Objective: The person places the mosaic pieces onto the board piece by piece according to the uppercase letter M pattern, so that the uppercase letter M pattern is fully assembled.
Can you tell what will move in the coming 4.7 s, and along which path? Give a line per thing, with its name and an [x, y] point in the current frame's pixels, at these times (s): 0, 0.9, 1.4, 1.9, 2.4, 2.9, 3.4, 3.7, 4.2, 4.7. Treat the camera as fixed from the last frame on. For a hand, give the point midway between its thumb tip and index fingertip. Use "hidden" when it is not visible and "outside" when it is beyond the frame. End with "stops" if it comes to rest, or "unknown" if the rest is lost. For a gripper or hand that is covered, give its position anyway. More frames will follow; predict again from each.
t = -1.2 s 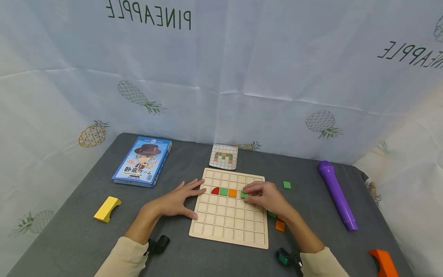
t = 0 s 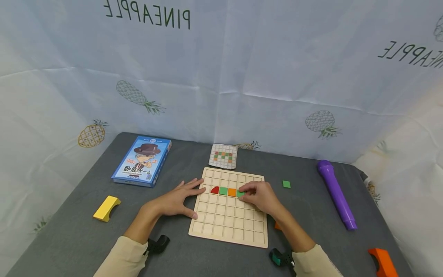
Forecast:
right hand: [239, 198] [239, 198] [239, 198] [253, 187] [267, 191] [271, 197] [271, 199] stops

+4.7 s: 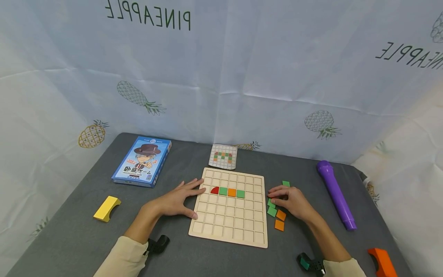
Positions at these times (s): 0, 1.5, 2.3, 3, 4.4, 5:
red quarter-circle tile: hidden [259, 192] [249, 195] stops
right hand: [271, 201] [257, 196] [247, 199] [247, 201] [247, 200] [257, 191]

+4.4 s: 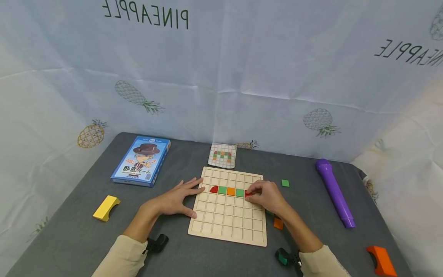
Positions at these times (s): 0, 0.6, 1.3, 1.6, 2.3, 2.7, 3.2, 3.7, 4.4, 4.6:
green square tile: [285, 183] [285, 183] [285, 183] [285, 183] [285, 183] [285, 185] [285, 185] [288, 184] [274, 185] [267, 186]
right hand: [246, 199] [256, 190] [279, 183] [282, 183] [285, 186] [285, 186] [285, 187] [287, 185] [275, 189] [269, 190]

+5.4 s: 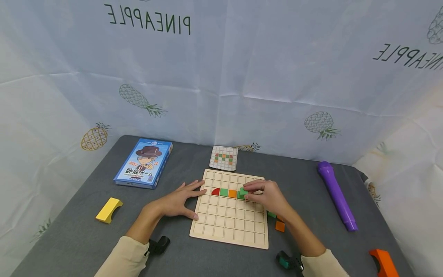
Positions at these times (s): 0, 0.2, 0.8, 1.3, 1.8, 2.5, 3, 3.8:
green square tile: [244, 192] [237, 193] [223, 197] [217, 199] [214, 199] stops
right hand: [244, 196] [238, 197] [223, 201] [216, 203] [213, 204] [213, 206] [213, 206] [218, 201]

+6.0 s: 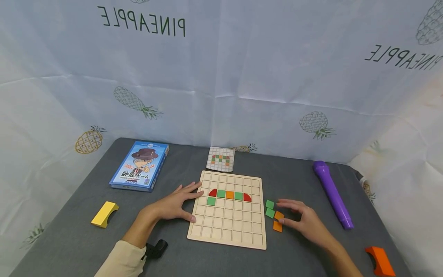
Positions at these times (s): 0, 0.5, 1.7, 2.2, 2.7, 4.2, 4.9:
orange square tile: [279, 217] [279, 217] [279, 219] [280, 219] [281, 218] [234, 211] [216, 212]
right hand: [278, 215] [278, 217] [277, 222] [277, 222] [278, 222] [235, 216] [215, 217]

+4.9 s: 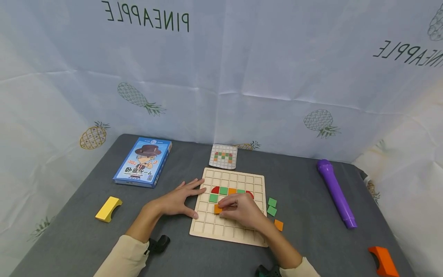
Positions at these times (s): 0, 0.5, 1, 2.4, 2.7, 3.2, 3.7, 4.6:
right hand: [218, 214] [214, 213] [212, 212] [211, 214] [212, 214] [220, 214] [246, 208] [270, 206]

